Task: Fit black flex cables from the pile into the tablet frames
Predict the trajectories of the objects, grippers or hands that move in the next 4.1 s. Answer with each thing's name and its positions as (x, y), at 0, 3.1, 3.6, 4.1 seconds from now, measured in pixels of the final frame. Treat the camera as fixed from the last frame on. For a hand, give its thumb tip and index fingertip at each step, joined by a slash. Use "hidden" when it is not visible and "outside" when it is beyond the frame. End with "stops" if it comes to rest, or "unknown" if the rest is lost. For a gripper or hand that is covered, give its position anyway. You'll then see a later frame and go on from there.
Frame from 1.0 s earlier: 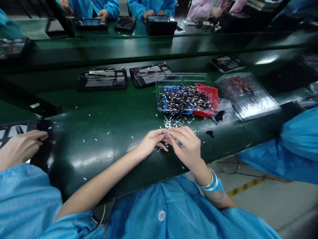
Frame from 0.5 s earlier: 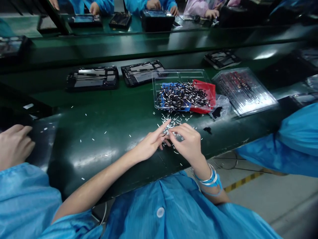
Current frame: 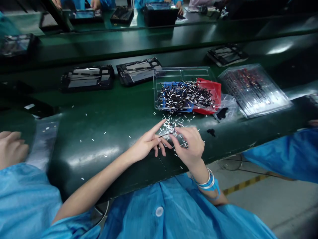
black tablet frame: (88, 77) (93, 73) (101, 39) (134, 60)
thin black flex cable: (167, 135) (204, 117) (200, 117) (200, 118)
left hand: (165, 138)/(164, 119) (63, 66)/(64, 69) (67, 49)/(70, 51) (110, 63)/(109, 67)
right hand: (172, 132)/(171, 127) (206, 114)/(209, 117) (202, 116)/(203, 117) (204, 121)/(204, 118)

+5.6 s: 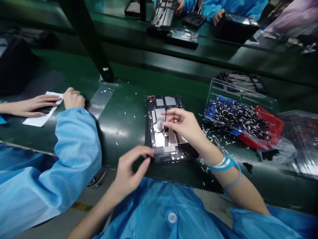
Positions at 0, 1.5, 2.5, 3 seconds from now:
thin black flex cable: (163, 127) (156, 118) stops
left hand: (150, 156)/(156, 154) (142, 132)/(151, 127) (155, 138)/(155, 125) (149, 143)/(146, 124)
right hand: (162, 124)/(161, 116) (199, 97)/(209, 83) (162, 117)/(157, 114) (192, 129)/(193, 122)

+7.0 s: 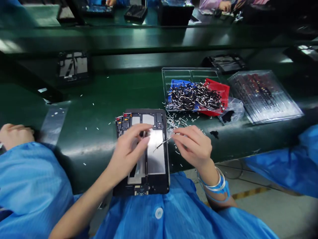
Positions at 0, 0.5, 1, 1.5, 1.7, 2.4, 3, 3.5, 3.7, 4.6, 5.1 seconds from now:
thin black flex cable: (163, 143) (168, 135) (174, 128) (175, 132) (169, 136) (169, 136) (163, 136) (161, 135) (160, 126) (120, 155) (121, 154)
left hand: (148, 137)/(150, 133) (172, 138)/(169, 141) (164, 135)/(168, 127) (165, 138)/(173, 122) (167, 141)/(177, 123) (163, 141)/(177, 125) (163, 140)/(168, 119) (159, 141)/(162, 116) (134, 115)/(134, 100) (111, 160)/(115, 157) (116, 159)/(115, 159)
right hand: (177, 136)/(172, 139) (172, 135)/(168, 136) (181, 130)/(174, 127) (181, 132)/(175, 132) (174, 136)/(168, 137) (172, 134)/(168, 137) (165, 137)/(162, 138) (167, 134)/(160, 134) (166, 127)/(161, 126) (118, 151)/(118, 146) (121, 150)/(120, 146)

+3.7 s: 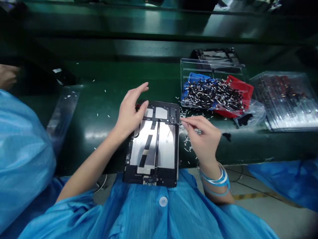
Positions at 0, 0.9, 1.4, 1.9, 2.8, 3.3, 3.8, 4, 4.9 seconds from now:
thin black flex cable: (176, 121) (131, 145) (132, 144) (133, 144) (136, 141) (136, 141) (136, 139) stops
left hand: (151, 106)/(152, 91) (123, 149)/(126, 146) (128, 148)/(126, 148) (128, 148)/(126, 154) (133, 148)/(124, 155) (131, 149)/(127, 145) (137, 156)/(136, 142) (137, 156)/(136, 142) (138, 165)/(137, 143)
right hand: (183, 123)/(178, 122) (130, 140)/(130, 136) (133, 140)/(131, 136) (132, 140)/(131, 137) (137, 133)/(139, 134) (137, 132)/(139, 134) (138, 131)/(138, 134) (139, 131)/(138, 134) (143, 144)/(137, 138)

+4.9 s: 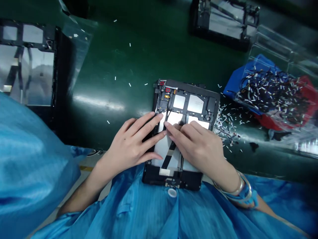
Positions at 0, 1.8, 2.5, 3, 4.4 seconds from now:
black tablet frame: hidden outside hidden hidden (208, 149)
left hand: (164, 157)/(166, 131) outside unknown
right hand: (174, 135)/(166, 124) (230, 125)/(226, 120) (225, 127)/(219, 122) (231, 125)/(224, 115) (240, 155)/(235, 158)

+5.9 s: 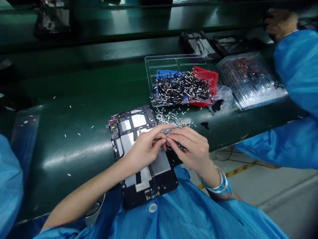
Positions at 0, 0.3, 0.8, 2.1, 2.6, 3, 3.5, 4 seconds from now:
thin black flex cable: (167, 136) (164, 138) (154, 138) (120, 153) stops
left hand: (165, 139)/(174, 129) (160, 141)/(172, 128) (151, 154)/(157, 130) (116, 161)/(112, 153) (122, 180)/(121, 164) (123, 179)/(123, 160) (123, 179)/(123, 159) (108, 178)/(106, 162)
right hand: (170, 139)/(166, 141) (168, 140)/(163, 141) (158, 141)/(150, 144) (120, 146)/(120, 147) (122, 144)/(123, 146) (123, 145)/(123, 147) (128, 151)/(119, 148) (152, 139)/(150, 128)

